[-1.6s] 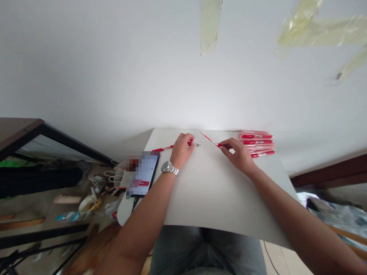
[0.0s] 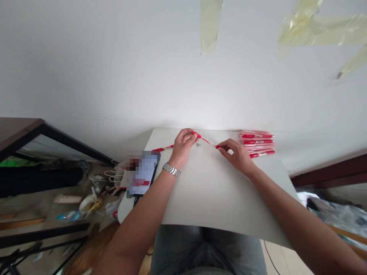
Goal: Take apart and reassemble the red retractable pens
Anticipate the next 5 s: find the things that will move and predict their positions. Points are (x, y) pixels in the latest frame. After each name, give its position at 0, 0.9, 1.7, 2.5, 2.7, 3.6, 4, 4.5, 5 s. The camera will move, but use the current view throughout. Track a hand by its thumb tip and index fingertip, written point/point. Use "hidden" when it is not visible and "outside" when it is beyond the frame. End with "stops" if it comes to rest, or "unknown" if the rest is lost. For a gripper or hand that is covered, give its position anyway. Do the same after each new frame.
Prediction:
red rubber pen grip: (197, 136) (202, 139) (204, 140) (206, 137) stops
left hand: (197, 135)/(194, 132) (202, 139)/(198, 137) (204, 141)/(201, 139) (197, 135)/(195, 135) (198, 138)/(194, 136) (201, 147)/(199, 145) (202, 147)/(200, 146) (201, 146)/(200, 145) (200, 145)/(201, 142)

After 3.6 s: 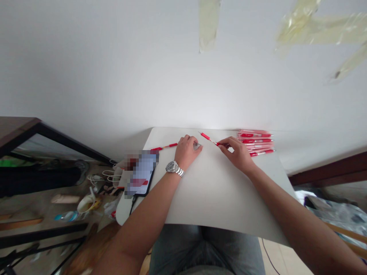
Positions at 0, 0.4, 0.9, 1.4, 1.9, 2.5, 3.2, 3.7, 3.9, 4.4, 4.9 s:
small pen spring: hidden hidden hidden (198, 142) (193, 135) (195, 132) (197, 133) (197, 133) (197, 134) (199, 134) hidden
left hand: (200, 146)/(198, 145) (201, 146)/(199, 145) (200, 145)/(199, 145) (199, 144)/(200, 142) (194, 136)/(191, 134) (193, 132)/(192, 131) (194, 133)/(195, 132) (195, 132)/(195, 132) (195, 133)/(195, 132) (198, 135)/(198, 134) (199, 136)/(200, 134)

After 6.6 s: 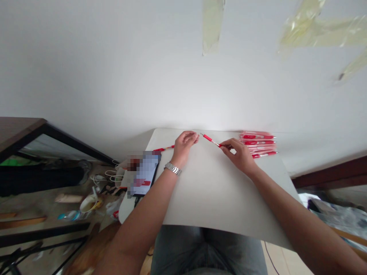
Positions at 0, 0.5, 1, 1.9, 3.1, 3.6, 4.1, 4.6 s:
left hand: (197, 135)/(195, 134) (197, 135)/(195, 133) (199, 136)/(199, 135) (200, 137)/(200, 135) (202, 137)/(201, 135) (200, 137)/(201, 135) (202, 138)/(203, 136) (200, 136)/(200, 135)

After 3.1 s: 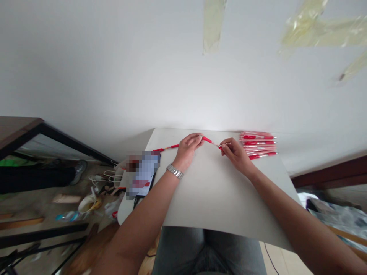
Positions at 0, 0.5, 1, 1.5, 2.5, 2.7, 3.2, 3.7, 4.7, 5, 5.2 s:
right hand: (222, 146)/(221, 146) (220, 148)/(221, 147) (224, 146)/(219, 152) (218, 152)/(221, 143) (222, 147)/(223, 147) (225, 145)/(222, 152) (220, 149)/(223, 145) (223, 146)/(222, 147) (224, 145)/(223, 153) (223, 147)/(223, 147) (226, 144)/(225, 143)

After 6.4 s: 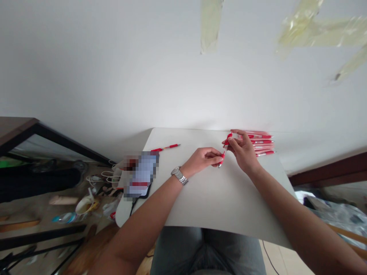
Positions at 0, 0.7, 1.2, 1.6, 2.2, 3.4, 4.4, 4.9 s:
red retractable pen: (225, 149) (226, 150) (225, 150) (225, 148) (235, 141) (260, 153) stops
red rubber pen grip: (221, 160) (222, 161) (221, 160) (220, 159) (234, 153) hidden hidden hidden
left hand: (225, 159)/(224, 159) (225, 161)/(225, 160) (225, 160)/(225, 159) (223, 159)/(224, 157) (219, 152)/(220, 153) (217, 150)/(218, 153) (216, 149)/(217, 153) (212, 147)/(210, 150)
right hand: (230, 138)/(232, 132) (229, 138)/(230, 134) (230, 138)/(231, 135) (231, 137)/(232, 131) (235, 134)/(230, 134) (261, 150)/(259, 149) (257, 150)/(253, 148) (232, 143)/(234, 144)

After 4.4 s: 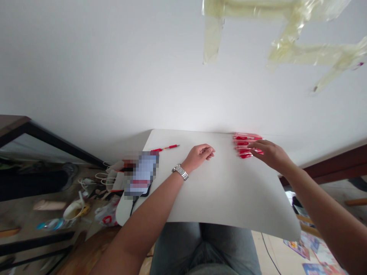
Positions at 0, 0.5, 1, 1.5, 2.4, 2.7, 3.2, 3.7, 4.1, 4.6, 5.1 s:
red retractable pen: (165, 148) (165, 148) (165, 148) (165, 148) (163, 149) (164, 146) (186, 137) (204, 147) (207, 148) (211, 147) (212, 148)
left hand: (214, 149)/(215, 154) (211, 148)/(209, 150) (211, 148)/(209, 151) (212, 149)/(210, 151) (174, 148)/(174, 147) (174, 146)/(174, 146) (193, 135)/(192, 135) (205, 138)/(203, 138) (204, 139)/(202, 140) (206, 141)/(203, 142) (202, 139)/(206, 136)
right hand: (251, 151)/(248, 149) (229, 144)/(231, 146) (215, 147)/(216, 150) (214, 148)/(215, 150) (214, 147)/(215, 150) (214, 147)/(215, 150) (214, 147)/(215, 150) (214, 147)/(215, 150) (215, 146)/(216, 149) (213, 151)/(211, 152) (214, 150)/(210, 154)

